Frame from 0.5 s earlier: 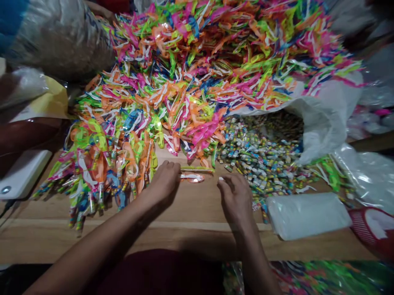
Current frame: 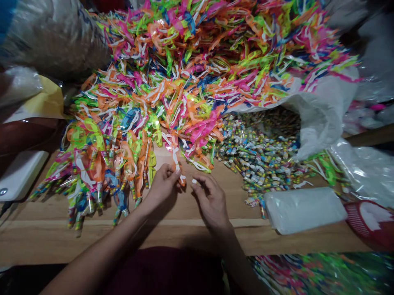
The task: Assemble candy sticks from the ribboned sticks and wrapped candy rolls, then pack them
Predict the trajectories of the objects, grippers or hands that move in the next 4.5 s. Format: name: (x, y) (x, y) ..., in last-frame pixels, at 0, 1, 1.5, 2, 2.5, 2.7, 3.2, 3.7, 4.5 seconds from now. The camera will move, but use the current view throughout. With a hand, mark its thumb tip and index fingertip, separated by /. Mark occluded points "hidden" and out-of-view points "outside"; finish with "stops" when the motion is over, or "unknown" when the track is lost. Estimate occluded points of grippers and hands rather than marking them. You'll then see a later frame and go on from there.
yellow-green and white plastic toy: (199, 165) (199, 165) (199, 165) (199, 165) (197, 172) (194, 169) (178, 163) stops
wrapped candy roll: (195, 181) (192, 183) (186, 191) hidden hidden hidden hidden hidden hidden
wrapped candy roll: hidden hidden hidden (221, 167) (210, 171) (207, 170) (199, 174) (196, 177) (192, 182)
left hand: (185, 167)/(177, 174) (192, 172)/(182, 174) (183, 170)/(172, 171) (190, 169)/(194, 170) (186, 170)/(187, 170) (185, 169)/(185, 161) (195, 168)/(186, 167) (194, 165)/(183, 172) (192, 170)/(180, 176)
right hand: (194, 183)/(192, 178) (193, 184)/(188, 180) (196, 182)/(196, 175) (223, 168)/(221, 166) (210, 173)/(210, 171) (206, 173)/(208, 168) (198, 176)/(196, 171) (200, 178)/(192, 173) (193, 182)/(191, 177)

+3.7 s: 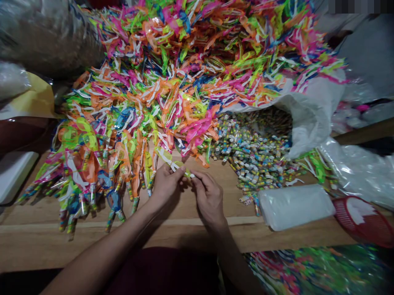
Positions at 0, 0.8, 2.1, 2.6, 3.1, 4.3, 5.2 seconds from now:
pink and white plastic toy: hidden hidden (191, 178) (173, 160) (172, 161) (114, 142) (114, 142)
blue and white plastic toy: hidden hidden (180, 147) (180, 147) (180, 147) (177, 151) (186, 172)
wrapped candy roll: hidden hidden (206, 169) (193, 173) (192, 174) hidden hidden
left hand: (189, 165)/(179, 172) (187, 169)/(175, 176) (191, 188)/(194, 179) (189, 165)/(181, 159) (192, 164)/(186, 172) (179, 155)/(176, 152) (171, 172)/(173, 176)
right hand: (196, 178)/(188, 172) (189, 182)/(187, 177) (206, 169)/(204, 166) (191, 174)/(189, 169) (191, 177)/(189, 169) (214, 170)/(213, 173) (196, 171)/(195, 168)

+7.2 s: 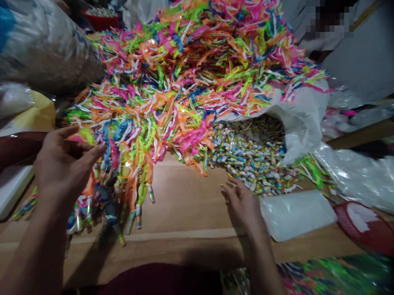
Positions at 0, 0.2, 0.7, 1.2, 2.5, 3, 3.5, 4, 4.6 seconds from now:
blue and white plastic toy: (106, 143) (111, 152) (111, 152) (111, 152) (111, 152) (111, 152) hidden hidden hidden
orange and white plastic toy: hidden hidden (170, 167) (196, 188) (168, 174) (169, 174) (157, 168) hidden hidden
pink and white plastic toy: hidden hidden (176, 179) (190, 185) hidden (198, 186) (198, 186) (198, 186) (167, 175)
wrapped candy roll: hidden hidden (211, 183) (214, 179) (189, 187) (172, 191) (155, 195) hidden hidden
wrapped candy roll: hidden hidden hidden hidden hidden hidden (232, 199) (222, 192) (193, 192)
left hand: (110, 141)/(88, 129) (153, 150)/(150, 149) (183, 173)/(179, 172) (199, 197)/(198, 203) (189, 177)/(184, 188) (192, 187)/(182, 197) (161, 171)/(159, 164) (182, 185)/(183, 188) (187, 180)/(177, 180)
right hand: (223, 185)/(223, 180) (219, 185)/(219, 187) (209, 186)/(210, 178) (209, 180)/(208, 175) (189, 190)/(185, 182) (183, 199)/(185, 188) (239, 203)/(232, 196) (222, 191)/(224, 194) (193, 194)/(190, 188)

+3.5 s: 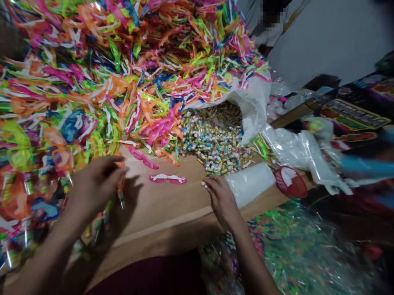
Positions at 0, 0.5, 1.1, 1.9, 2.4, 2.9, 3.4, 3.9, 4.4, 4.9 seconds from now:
pink and white plastic toy: (167, 179) (170, 179) (130, 174) (139, 174) (7, 157) stops
pink and white plastic toy: (142, 157) (142, 157) (142, 157) (142, 157) (142, 157) (140, 163) (149, 165) (145, 169) (144, 170) (50, 165)
wrapped candy roll: (204, 184) (194, 179) (165, 185) (161, 188) hidden hidden hidden hidden hidden hidden
wrapped candy roll: hidden hidden hidden hidden (193, 181) (188, 182) (165, 181) (164, 182) hidden hidden
left hand: (126, 170)/(124, 162) (156, 180)/(156, 183) (155, 176)/(147, 177) (162, 180)/(152, 178) (64, 149)/(43, 134) (150, 166)/(148, 167) (159, 171)/(140, 157) (162, 176)/(153, 173) (158, 180)/(150, 176) (136, 148)/(132, 148)
right hand: (210, 186)/(204, 181) (194, 179)/(197, 181) (165, 188)/(161, 182) (159, 192)/(160, 187) (195, 180)/(194, 180) (187, 183)/(186, 182) (162, 183)/(160, 177) (161, 184)/(159, 178) (158, 192)/(159, 181) (207, 172)/(205, 167)

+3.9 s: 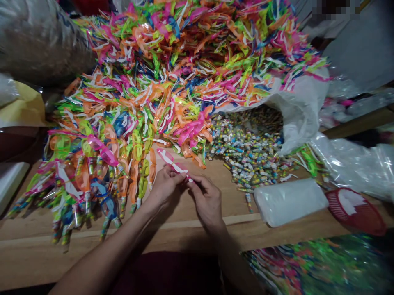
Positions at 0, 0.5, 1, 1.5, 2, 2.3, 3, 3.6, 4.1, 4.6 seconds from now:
pink and white plastic toy: (174, 166) (172, 166) (105, 152) (105, 152) (105, 152) (105, 152) hidden hidden hidden hidden
pink and white plastic toy: hidden hidden hidden (179, 144) (177, 157) (178, 160) (143, 153) (100, 141) stops
pink and white plastic toy: hidden hidden hidden hidden hidden hidden hidden hidden (178, 156) (171, 163)
wrapped candy roll: hidden hidden hidden (225, 180) (203, 172) (198, 175) (157, 186) hidden hidden hidden
wrapped candy roll: hidden hidden hidden hidden hidden hidden hidden hidden (204, 173) (196, 180)
left hand: (191, 174)/(181, 170) (188, 176)/(179, 172) (170, 146)/(166, 145) (183, 156)/(179, 156) (195, 165)/(185, 160) (195, 165)/(184, 164) (158, 170)/(149, 162) unknown
right hand: (188, 182)/(185, 176) (185, 189)/(186, 178) (234, 177)/(232, 172) (224, 179)/(221, 177) (205, 174)/(199, 168) (195, 176)/(193, 170) (204, 189)/(203, 179) (220, 186)/(217, 184) (204, 176)/(204, 169) (195, 181)/(192, 177)

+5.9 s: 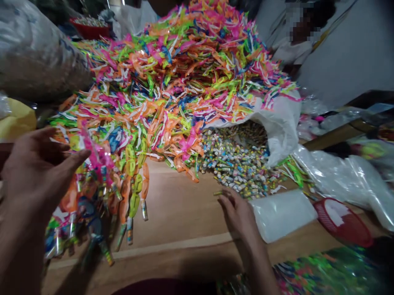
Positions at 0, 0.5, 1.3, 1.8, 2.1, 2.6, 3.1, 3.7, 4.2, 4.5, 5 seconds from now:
orange and white plastic toy: hidden hidden (167, 175) (165, 175) (166, 175) (144, 166) hidden hidden hidden hidden hidden
orange and white plastic toy: hidden hidden hidden hidden hidden hidden hidden (167, 158) (167, 166) (167, 172) (161, 173)
wrapped candy roll: (219, 193) (213, 195) (183, 190) (183, 192) (182, 191) (161, 194) hidden hidden hidden hidden hidden
right hand: (220, 195)/(219, 190) (211, 191)/(215, 196) (183, 192)/(181, 187) (182, 194)/(181, 188) (184, 193)/(181, 189) (190, 191)/(189, 185) (214, 177)/(211, 174) (194, 180)/(189, 178) unknown

